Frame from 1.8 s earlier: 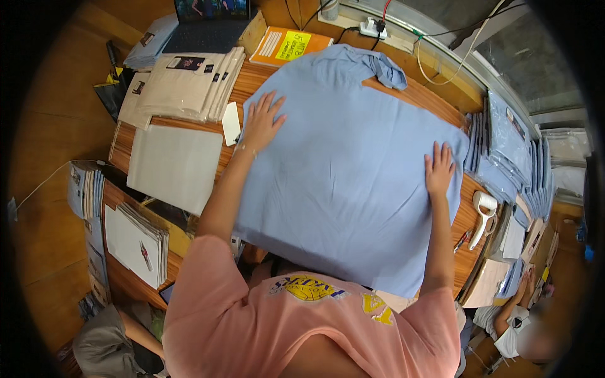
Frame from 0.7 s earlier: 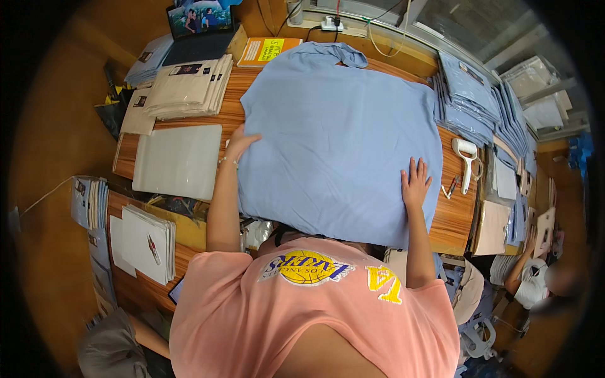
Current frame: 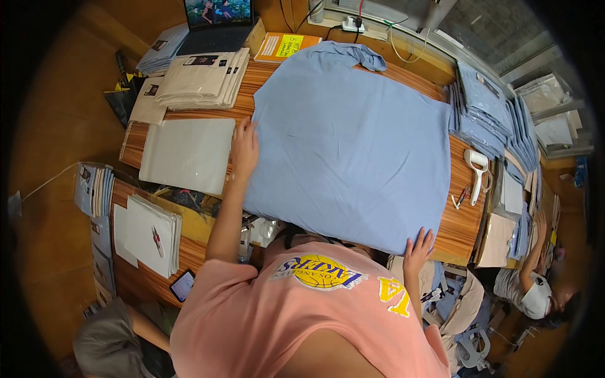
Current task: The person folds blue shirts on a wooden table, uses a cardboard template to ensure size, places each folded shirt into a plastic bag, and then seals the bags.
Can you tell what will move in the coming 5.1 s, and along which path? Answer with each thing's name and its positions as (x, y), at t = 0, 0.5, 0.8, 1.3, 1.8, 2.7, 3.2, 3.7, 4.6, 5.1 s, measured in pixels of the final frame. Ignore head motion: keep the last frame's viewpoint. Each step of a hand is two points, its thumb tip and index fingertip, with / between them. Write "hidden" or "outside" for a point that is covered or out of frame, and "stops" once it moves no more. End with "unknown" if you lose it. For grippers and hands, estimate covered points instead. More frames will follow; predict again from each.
cardboard template sheet: (150, 234) (150, 234) (150, 234) (150, 234) (147, 241) (103, 172) (342, 140) (301, 142) (291, 144) (291, 142)
left hand: (258, 133)/(250, 122) (250, 137)/(240, 125) (249, 142)/(234, 130) (270, 182)/(257, 167) (172, 227)/(158, 224) (103, 267)/(97, 261) (268, 175)/(264, 162) (249, 172)/(239, 156) (284, 177)/(281, 156) (280, 177)/(276, 155)
right hand: (410, 239)/(424, 227) (413, 227)/(429, 219) (411, 231)/(426, 220) (393, 180)/(404, 166) (391, 149)/(400, 133) (242, 236)/(228, 220) (372, 167)/(374, 157) (337, 154)/(342, 139) (328, 160)/(335, 141) (328, 160)/(334, 140)

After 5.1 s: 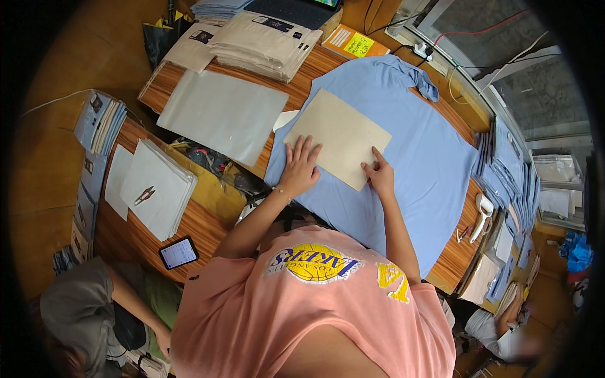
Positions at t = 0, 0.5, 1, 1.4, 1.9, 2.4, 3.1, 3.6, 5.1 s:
light blue long-sleeved shirt: (380, 161) (380, 161) (380, 161) (380, 161) (396, 161) (400, 153) (398, 164) (377, 175) (387, 181)
left hand: (316, 168)/(320, 146) (315, 168)/(317, 147) (300, 221)/(300, 222) (306, 195)/(317, 193) (330, 164)/(320, 149) (377, 149)/(382, 141) (369, 158)/(374, 148) (336, 145)/(336, 137) (293, 163)/(305, 166)
right hand: (365, 166)/(375, 149) (363, 167)/(374, 150) (402, 266)/(401, 271) (413, 280)/(416, 273) (457, 260)/(461, 253) (467, 220)/(463, 216) (428, 221)/(441, 215) (415, 177)/(418, 167) (416, 234)/(419, 226)

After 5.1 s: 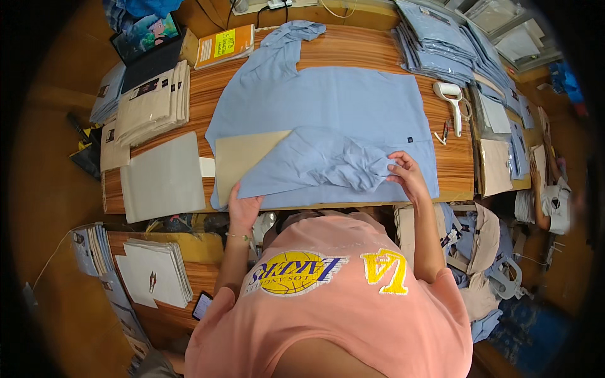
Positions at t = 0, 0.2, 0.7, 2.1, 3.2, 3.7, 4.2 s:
light blue long-sleeved shirt: (326, 137) (329, 135) (333, 134) (351, 161) (318, 170) (295, 176) (300, 174)
left hand: (236, 181)/(250, 174) (215, 196)/(228, 190) (247, 72)/(233, 66) (295, 198)/(296, 193) (300, 212)/(303, 198) (262, 148)/(267, 144) (247, 205)/(252, 202)
right hand: (390, 167)/(389, 157) (383, 177)/(382, 169) (410, 82)/(404, 76) (437, 188)/(435, 185) (313, 129)/(294, 123) (273, 270)/(267, 265) (308, 270)/(312, 258)

